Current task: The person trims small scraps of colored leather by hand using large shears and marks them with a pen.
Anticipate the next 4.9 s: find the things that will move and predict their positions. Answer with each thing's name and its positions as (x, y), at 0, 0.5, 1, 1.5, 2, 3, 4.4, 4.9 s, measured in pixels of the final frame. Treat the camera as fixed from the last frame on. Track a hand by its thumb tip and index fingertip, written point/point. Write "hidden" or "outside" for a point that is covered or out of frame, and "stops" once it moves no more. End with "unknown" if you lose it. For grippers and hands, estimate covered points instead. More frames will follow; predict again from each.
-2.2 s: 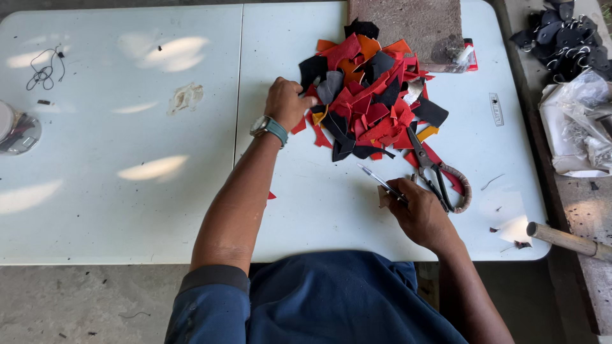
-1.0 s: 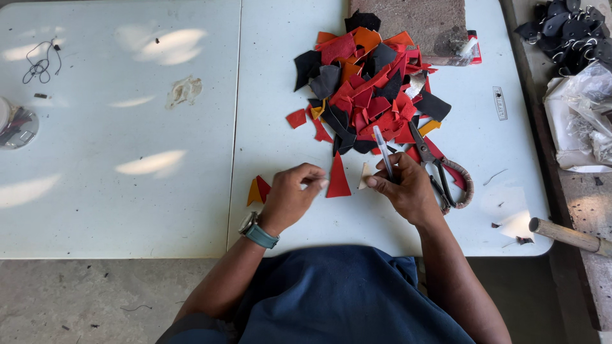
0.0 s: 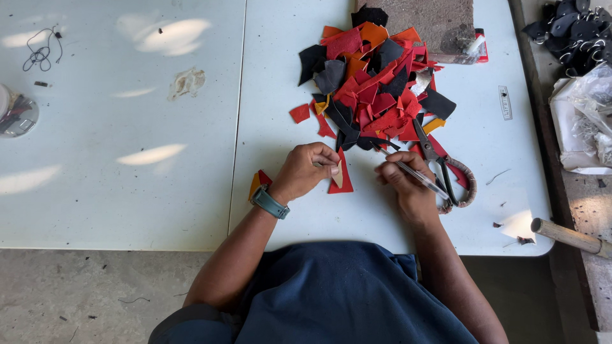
red triangular leather scrap: (343, 178) (343, 178) (343, 178) (343, 178) (336, 172) (334, 175) (333, 176) (329, 188)
clear ballpoint pen: (417, 175) (377, 186) (367, 196) (370, 192) (361, 194) (359, 192) (392, 139) (334, 157)
left hand: (337, 169)/(336, 159) (331, 171)/(341, 156) (325, 178)/(324, 178) (336, 178)/(329, 167) (336, 178)/(342, 165) (338, 180)/(338, 165) (358, 198)/(354, 186) (364, 208)/(364, 198)
right hand: (389, 168)/(390, 161) (354, 195)/(362, 172) (352, 197)/(360, 180) (354, 195)/(363, 178) (349, 199)/(351, 183) (348, 196)/(352, 179) (374, 148)/(371, 145) (328, 178)/(332, 177)

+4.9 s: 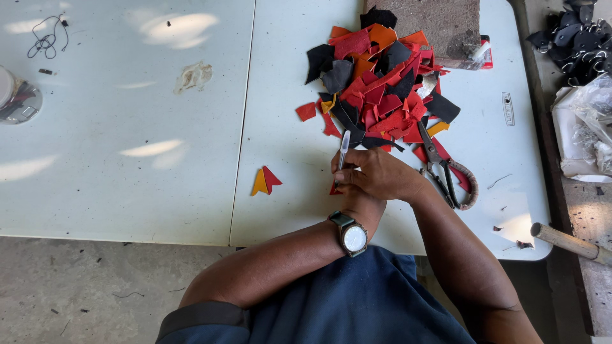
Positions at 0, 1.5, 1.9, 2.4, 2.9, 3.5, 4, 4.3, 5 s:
red triangular leather scrap: (335, 186) (337, 178) (337, 176) (340, 170) (342, 166) (349, 176) (349, 179) (347, 175) (344, 169)
clear ballpoint pen: (342, 156) (354, 143) (361, 141) (362, 140) (366, 137) (376, 146) (370, 154) (373, 162) (368, 168)
left hand: (366, 208)/(366, 198) (363, 204)/(363, 191) (361, 195)/(358, 180) (357, 193)/(354, 183) (354, 194)/(352, 185) (336, 181)/(340, 160) (336, 179)/(340, 157) (336, 177)/(340, 174) (335, 179)/(338, 181)
right hand: (336, 177)/(339, 175) (346, 162)/(345, 157) (348, 154)/(348, 154) (349, 157)/(348, 153) (352, 156)/(353, 155) (359, 159)/(358, 156) (358, 169)/(356, 164) (360, 180)/(359, 175) (351, 186)/(348, 180)

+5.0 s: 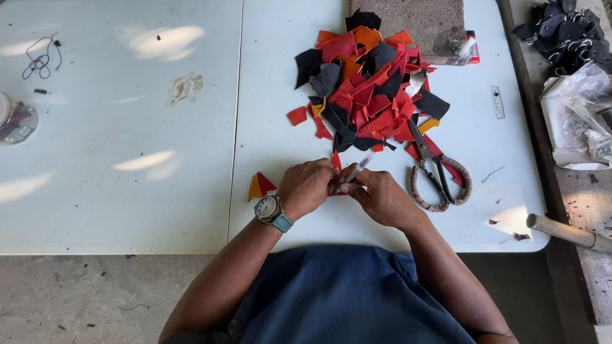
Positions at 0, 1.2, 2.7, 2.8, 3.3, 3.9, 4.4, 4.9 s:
red triangular leather scrap: (337, 172) (336, 174) (342, 186) (342, 186) (339, 181) (346, 165) (349, 125) (364, 94)
clear ballpoint pen: (357, 170) (348, 178) (377, 169) (383, 169) (398, 173) stops
tan arrow-shaped template: hidden hidden (338, 182) (342, 183) (362, 177) stops
large shears with wrapped handles: (430, 161) (430, 161) (430, 161) (430, 161) (430, 161) (442, 165) (441, 174) (379, 175)
left hand: (328, 182)/(332, 184) (329, 183)/(332, 182) (336, 183)/(337, 169) (341, 179)/(341, 170) (349, 162)/(339, 151) (350, 169)/(346, 158) (348, 133)/(351, 125) (362, 105)/(361, 80)
right hand: (343, 188)/(340, 182) (345, 186)/(341, 182) (364, 185)/(376, 161) (368, 184)/(382, 155) (401, 177)/(411, 161) (450, 204)/(457, 172) (416, 200)/(430, 183) (356, 189)/(357, 185)

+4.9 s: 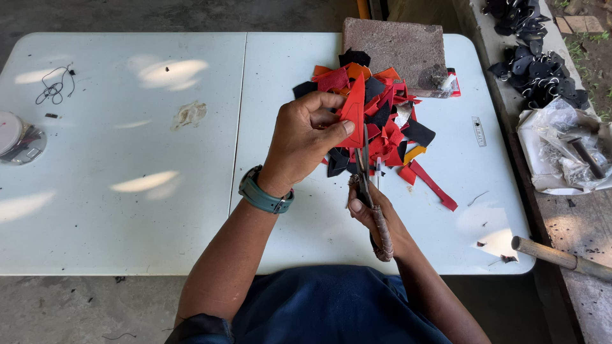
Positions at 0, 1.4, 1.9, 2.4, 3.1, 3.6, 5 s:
red triangular leather scrap: (353, 115) (346, 126) (355, 149) (354, 149) (339, 136) (350, 148) (350, 129)
left hand: (352, 125)/(350, 104) (345, 125)/(342, 131) (353, 145)/(350, 151) (353, 143)/(351, 140) (348, 147)/(333, 131) (361, 163)/(348, 134) (352, 139)/(354, 138)
right hand: (347, 200)/(349, 199) (346, 198)/(355, 212) (350, 199)/(350, 198) (350, 201)/(353, 211) (359, 212)/(357, 199) (361, 199)/(365, 206) (355, 200)/(362, 211)

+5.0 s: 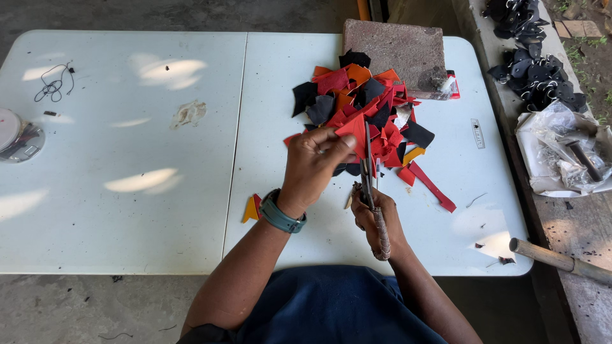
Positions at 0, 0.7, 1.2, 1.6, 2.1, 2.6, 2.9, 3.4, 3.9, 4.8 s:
red triangular leather scrap: (353, 132) (355, 141) (355, 148) (356, 152) (345, 150) (355, 161) (351, 141) stops
large shears with wrapped handles: (369, 185) (372, 186) (368, 186) (369, 184) (379, 176) (413, 159) (387, 169) (365, 183) (364, 182) (369, 183)
left hand: (355, 141)/(355, 141) (355, 144)/(352, 154) (354, 147)/(356, 153) (356, 157)/(357, 162) (354, 162)/(350, 154) (355, 166)/(358, 159) (346, 145)/(348, 133) (353, 140)/(346, 123) (352, 142)/(343, 128) (352, 144)/(346, 130)
right hand: (355, 203)/(362, 213) (357, 202)/(361, 212) (354, 202)/(356, 213) (353, 201)/(356, 210) (355, 190)/(356, 207) (368, 168)/(377, 171) (371, 181)/(363, 196) (341, 196)/(345, 193) (342, 194)/(345, 193) (354, 204)/(361, 206)

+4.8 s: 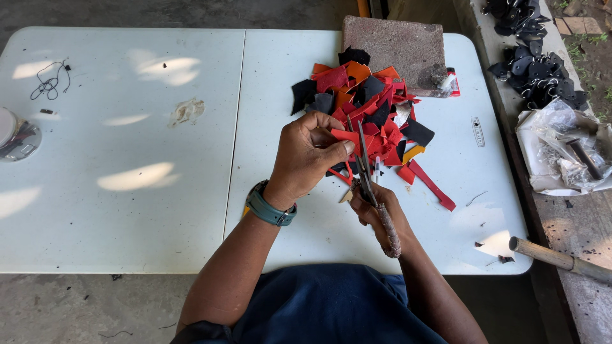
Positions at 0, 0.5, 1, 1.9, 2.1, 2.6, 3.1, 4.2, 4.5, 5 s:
red triangular leather scrap: (347, 139) (345, 138) (354, 156) (364, 159) (363, 156) (362, 161) (361, 162) (340, 175) (333, 170) (339, 183)
large shears with wrapped handles: (367, 183) (367, 187) (371, 194) (370, 188) (370, 187) (367, 187) (366, 186) (361, 196) (360, 194) (401, 164)
left hand: (350, 144)/(344, 130) (350, 144)/(346, 136) (356, 160)/(354, 153) (359, 169)/(348, 168) (359, 167)/(351, 167) (360, 153)/(357, 154) (358, 154)/(358, 156) (346, 163)/(342, 165) (341, 161)/(336, 164) (339, 182)/(337, 163)
right hand: (352, 204)/(359, 206) (356, 208)/(361, 210) (354, 214)/(357, 212) (354, 211)/(356, 211) (354, 208)/(351, 208) (348, 205)/(349, 208) (346, 206)/(350, 209) (351, 217)/(361, 220) (350, 210)/(353, 223) (353, 177)/(368, 183)

